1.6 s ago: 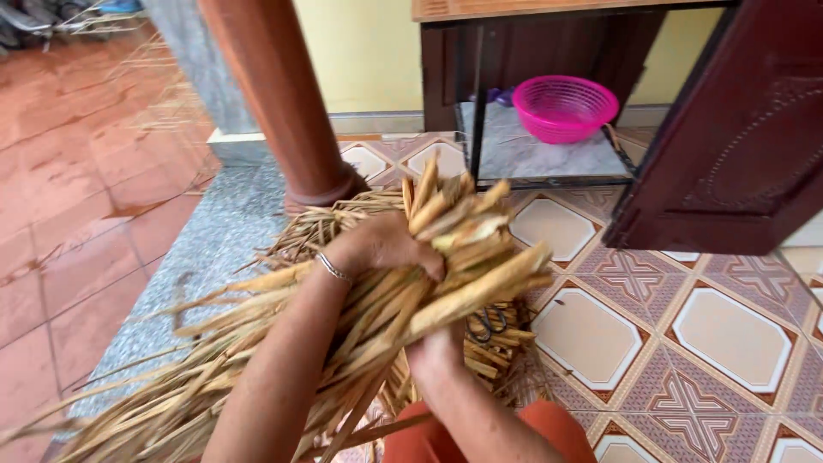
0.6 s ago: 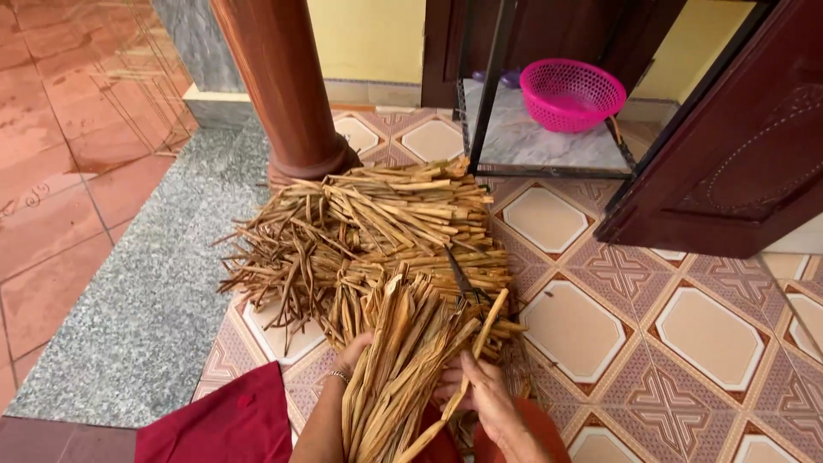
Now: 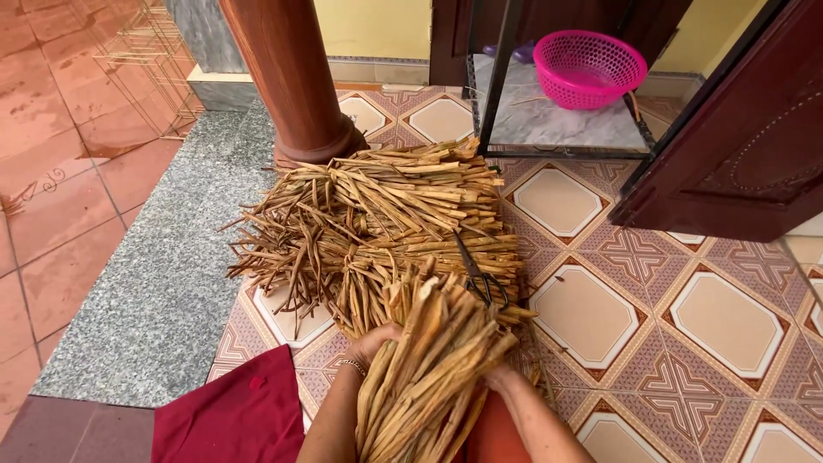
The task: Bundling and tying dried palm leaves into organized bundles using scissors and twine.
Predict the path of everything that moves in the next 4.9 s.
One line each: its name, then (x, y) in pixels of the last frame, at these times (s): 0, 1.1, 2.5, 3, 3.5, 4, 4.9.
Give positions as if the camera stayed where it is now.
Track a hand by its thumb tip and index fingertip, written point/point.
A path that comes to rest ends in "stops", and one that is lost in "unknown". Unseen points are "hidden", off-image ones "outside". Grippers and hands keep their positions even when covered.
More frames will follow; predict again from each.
bundle of dried palm leaves: (424, 373) (448, 396) (406, 433) (404, 449) (411, 456) (416, 454) (409, 456)
dried leaf tying strip: hidden outside (472, 444) (496, 446) outside (477, 420) (456, 397)
left hand: (406, 334)/(413, 331) (446, 354)/(450, 350) (501, 404)/(501, 373) (526, 435)/(527, 405) (505, 438)/(515, 421) (514, 409)/(515, 407) (508, 387)/(504, 394)
right hand: (464, 343)/(455, 349) (515, 405)/(510, 408) (536, 423)/(535, 423) (531, 425)/(538, 425) (506, 431)/(498, 409) (534, 409)/(526, 417) outside

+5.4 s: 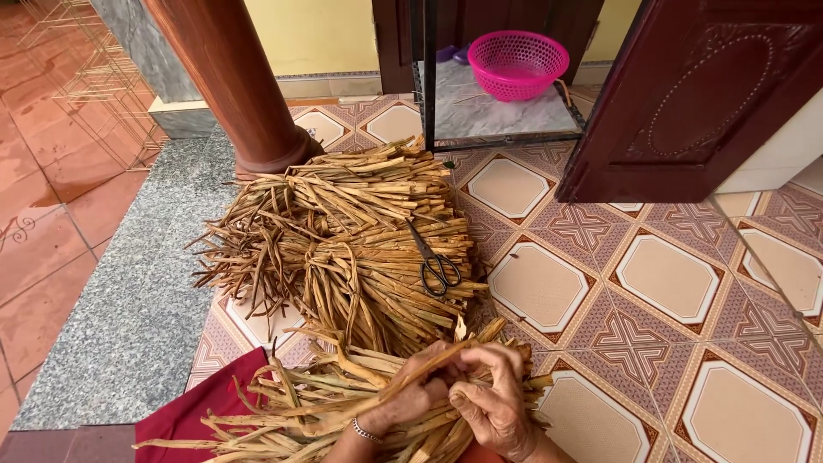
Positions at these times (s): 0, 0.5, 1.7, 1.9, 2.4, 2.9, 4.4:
bundle of dried palm leaves: (360, 405) (373, 421) (362, 421) (372, 425) (384, 414) (405, 398) (394, 407)
dried leaf tying strip: (435, 361) (464, 386) (479, 345) (470, 380) (466, 368) (462, 356) (449, 361)
left hand: (448, 379)/(466, 368) (453, 370)/(465, 366) (472, 394)/(465, 343) (451, 355)/(455, 349) (440, 320)/(443, 321) (432, 444)/(405, 337) (407, 459)/(379, 352)
right hand: (450, 397)/(449, 388) (484, 367)/(482, 342) (494, 331)/(489, 321) (507, 382)/(508, 384) (480, 422)/(486, 400) (476, 387)/(488, 369) (479, 396)/(482, 378)

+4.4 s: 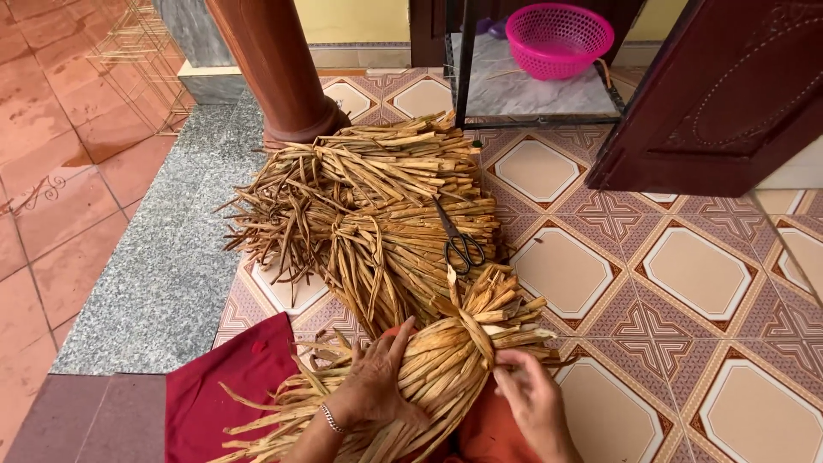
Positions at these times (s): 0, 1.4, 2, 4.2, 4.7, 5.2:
bundle of dried palm leaves: (418, 373) (296, 297) (53, 251) (252, 300) (380, 270) (435, 288)
dried leaf tying strip: (476, 334) (277, 252) outside (244, 281) (382, 229) (459, 247)
single thin dried leaf strand: hidden (387, 406) (319, 339) (517, 277) hidden hidden
left hand: (429, 424)/(406, 319) (316, 369)/(297, 320) (158, 304)/(128, 264) (270, 372)/(267, 327) (368, 343)/(366, 286) (407, 352)/(395, 280)
right hand: (504, 372)/(508, 355) (390, 315)/(377, 279) (382, 344)/(369, 322) (563, 302)/(564, 296) (426, 276)/(423, 272) (395, 284)/(390, 284)

